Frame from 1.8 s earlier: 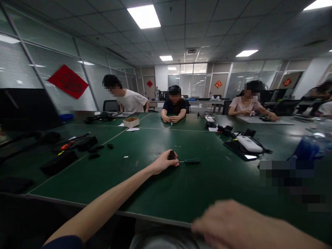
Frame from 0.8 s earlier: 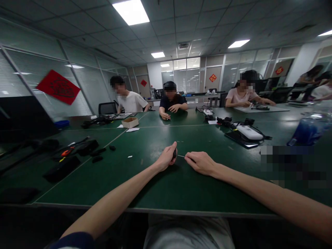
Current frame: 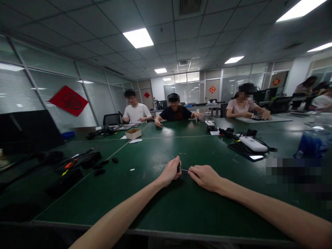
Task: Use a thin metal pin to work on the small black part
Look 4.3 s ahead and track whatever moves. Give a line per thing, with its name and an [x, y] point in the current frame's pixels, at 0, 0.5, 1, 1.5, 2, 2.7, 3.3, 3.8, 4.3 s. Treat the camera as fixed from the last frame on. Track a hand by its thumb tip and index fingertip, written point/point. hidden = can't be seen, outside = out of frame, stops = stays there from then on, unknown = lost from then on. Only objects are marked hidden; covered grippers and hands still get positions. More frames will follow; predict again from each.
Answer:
right hand: [191, 174]/[192, 175] [194, 177]/[188, 170] [193, 178]/[187, 170] [192, 177]/[186, 170] [193, 176]/[187, 172] [192, 177]/[185, 170] [192, 177]/[184, 169] [190, 176]/[185, 170] [188, 173]/[187, 174]

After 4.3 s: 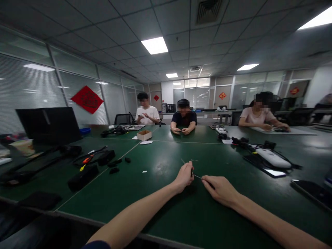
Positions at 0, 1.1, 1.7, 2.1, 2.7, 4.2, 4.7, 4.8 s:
green-handled screwdriver: [203, 179] [206, 180] [206, 181] [206, 181] [214, 170] [206, 182] stops
right hand: [206, 182]/[203, 183] [207, 184]/[206, 185] [207, 183]/[205, 184] [206, 183]/[206, 185] [214, 173]/[213, 176] [207, 184]/[205, 186] stops

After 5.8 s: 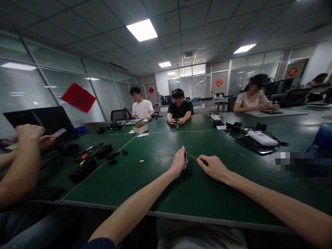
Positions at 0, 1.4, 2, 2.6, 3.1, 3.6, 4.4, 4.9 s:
green-handled screwdriver: [199, 160] [199, 161] [199, 161] [199, 163] [197, 163] [196, 161] [212, 147] [198, 160]
right hand: [199, 161]/[198, 163] [200, 163]/[197, 162] [201, 167]/[197, 160] [201, 166]/[198, 162] [197, 167]/[196, 162] [196, 166]/[196, 161] [210, 151]/[211, 149] [199, 164]/[197, 160]

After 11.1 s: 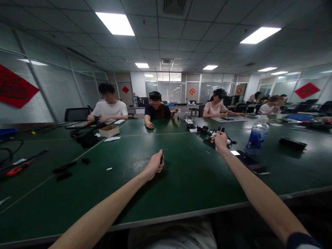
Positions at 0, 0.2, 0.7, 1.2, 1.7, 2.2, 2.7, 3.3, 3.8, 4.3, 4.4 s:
green-handled screwdriver: [221, 132] [198, 137] [211, 133] [211, 134] [174, 163] [174, 163] [174, 163] [175, 163] [174, 163] [171, 163] [171, 163]
right hand: [216, 129]/[214, 128] [197, 139]/[195, 137] [222, 126]/[218, 130] [199, 130]/[196, 134] [175, 165]/[173, 165] [173, 165]/[172, 166] [173, 166]/[173, 166] [175, 169]/[174, 164] [175, 168]/[174, 164] [170, 166]/[174, 166] [169, 165]/[173, 166]

